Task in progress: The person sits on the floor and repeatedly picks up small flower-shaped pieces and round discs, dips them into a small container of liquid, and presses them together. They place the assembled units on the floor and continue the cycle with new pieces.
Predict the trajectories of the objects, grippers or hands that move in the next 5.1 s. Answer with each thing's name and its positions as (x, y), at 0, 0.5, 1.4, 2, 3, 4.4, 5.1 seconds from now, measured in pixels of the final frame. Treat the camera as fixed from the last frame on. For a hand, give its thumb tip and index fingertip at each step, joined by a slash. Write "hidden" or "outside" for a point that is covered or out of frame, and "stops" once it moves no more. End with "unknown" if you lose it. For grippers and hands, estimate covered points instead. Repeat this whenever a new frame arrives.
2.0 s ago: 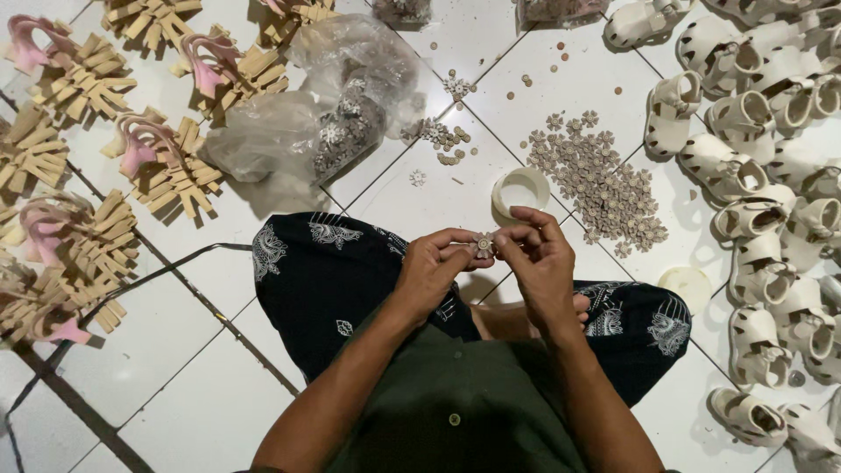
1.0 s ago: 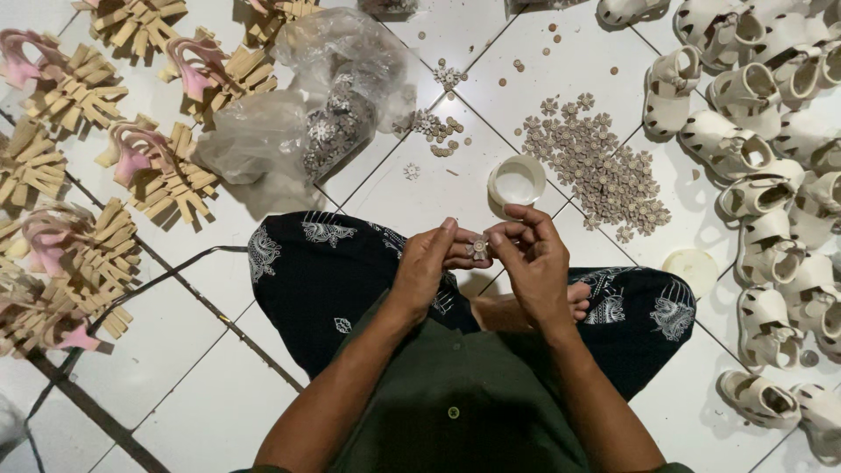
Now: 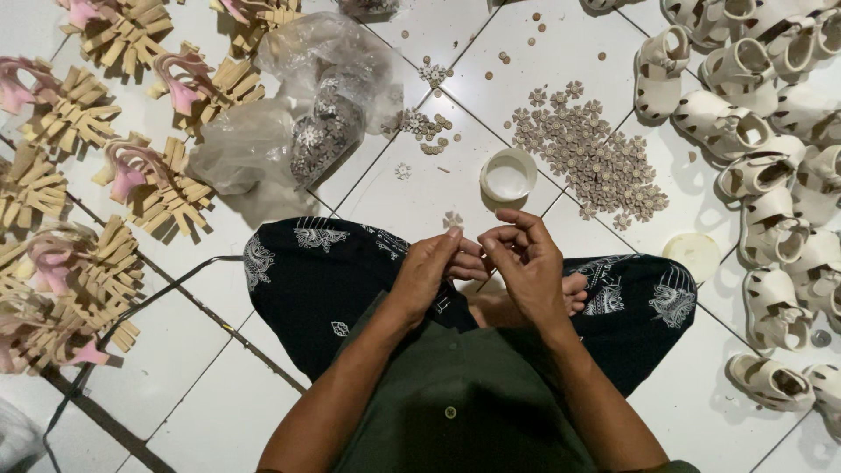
small beige flower piece with centre disc: (452, 221) (452, 221) (455, 222) (457, 223) (446, 232) (520, 225) (630, 157)
left hand: (456, 233)/(477, 253) (420, 234)/(420, 226) (396, 235)/(406, 250) (405, 238)/(406, 243) (414, 227)/(444, 231) (452, 244)/(460, 237) (421, 250)/(424, 260)
right hand: (492, 242)/(499, 213) (492, 234)/(503, 210) (458, 230)/(458, 205) (467, 225)/(476, 194) (461, 237)/(454, 214) (525, 225)/(545, 195) (618, 156)/(639, 139)

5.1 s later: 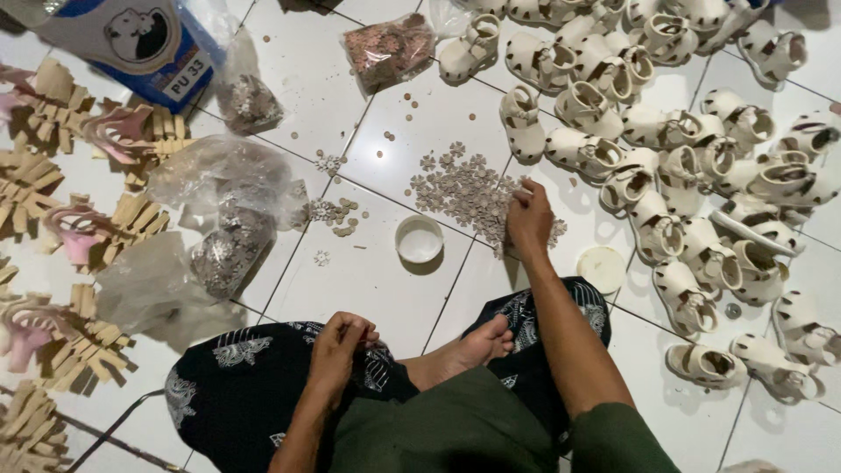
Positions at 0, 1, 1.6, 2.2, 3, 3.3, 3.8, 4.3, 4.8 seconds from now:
small beige flower piece: (321, 258) hidden (395, 301) (404, 286) (363, 295) (354, 297) (368, 288) stops
left hand: (358, 321)/(364, 329) (343, 303)/(354, 316) (348, 299)/(354, 316) (362, 294)/(365, 306) (358, 296)/(364, 289) (352, 300)/(359, 296) (365, 293)/(373, 285) (371, 288)/(378, 277) (373, 291)/(380, 281)
right hand: (512, 190)/(525, 172) (338, 264)/(320, 239) (397, 299)/(399, 269) (413, 282)/(420, 250) (418, 255)/(428, 225) (417, 260)/(431, 236) (420, 284)/(416, 272) (392, 307)/(372, 289) (391, 309)/(372, 290)

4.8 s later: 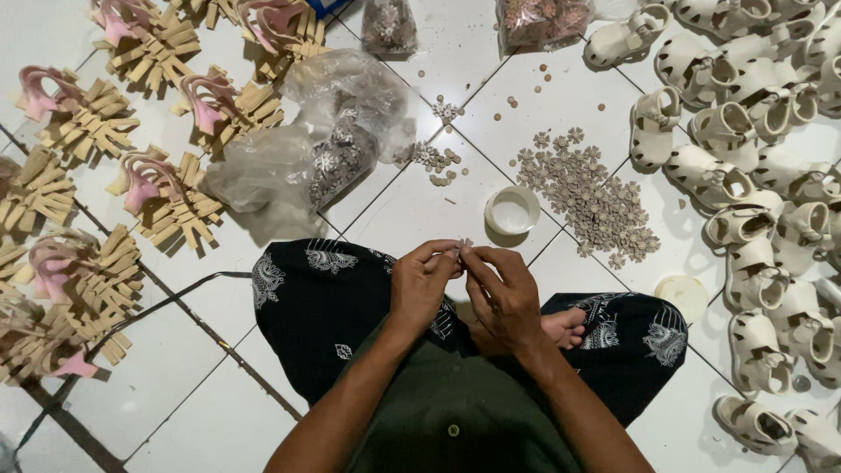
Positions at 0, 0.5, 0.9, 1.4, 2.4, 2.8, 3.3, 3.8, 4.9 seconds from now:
small beige flower piece: (464, 247) (455, 252) (435, 247) (416, 243) (449, 246) (455, 248) (463, 254) (466, 264) (468, 272)
small round beige disc: hidden hidden hidden hidden (483, 243) (462, 249) (465, 254) (467, 264) (468, 272)
left hand: (454, 251)/(462, 245) (445, 256)/(454, 252) (429, 254)/(436, 251) (411, 255)/(421, 252) (437, 247)/(448, 245) (449, 249)/(458, 244) (453, 255)/(464, 249) (464, 268)/(467, 260) (456, 266)/(465, 271)
right hand: (471, 273)/(464, 249) (508, 262)/(509, 240) (498, 204)/(507, 178) (472, 195)/(467, 181) (491, 244)/(508, 207) (474, 253)/(490, 221) (492, 245)/(503, 218) (480, 259)/(491, 230) (476, 266)/(490, 234)

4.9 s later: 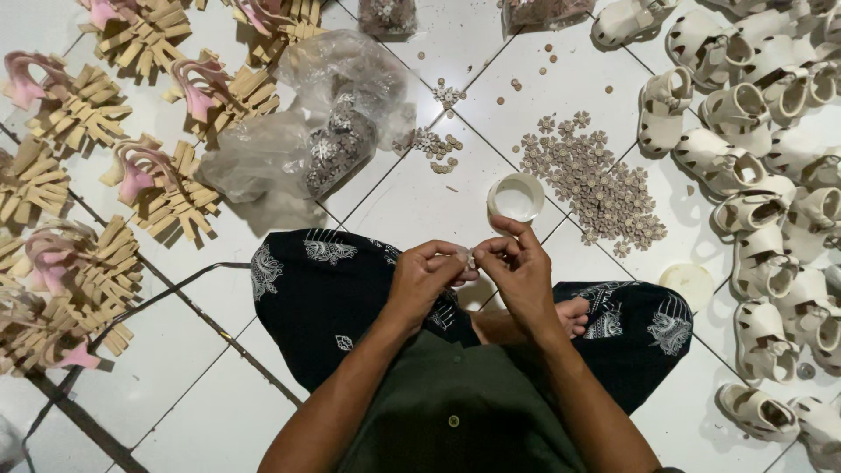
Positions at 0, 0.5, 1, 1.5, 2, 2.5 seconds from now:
small beige flower piece: (470, 260) (479, 264) (534, 153) (529, 115) stops
small round beige disc: (470, 260) (491, 209) (511, 161) (529, 115) stops
small round white glue container: (515, 198) (515, 198) (515, 198) (515, 198) (482, 232) (493, 235)
left hand: (458, 253)/(467, 259) (468, 262)/(471, 264) (451, 261)/(451, 251) (421, 268)/(423, 266) (478, 273)/(445, 209) (477, 259)/(458, 206)
right hand: (478, 254)/(492, 221) (482, 260)/(492, 231) (534, 160)/(552, 141) (548, 154)/(559, 138) (508, 210)/(504, 203) (503, 212)/(485, 231)

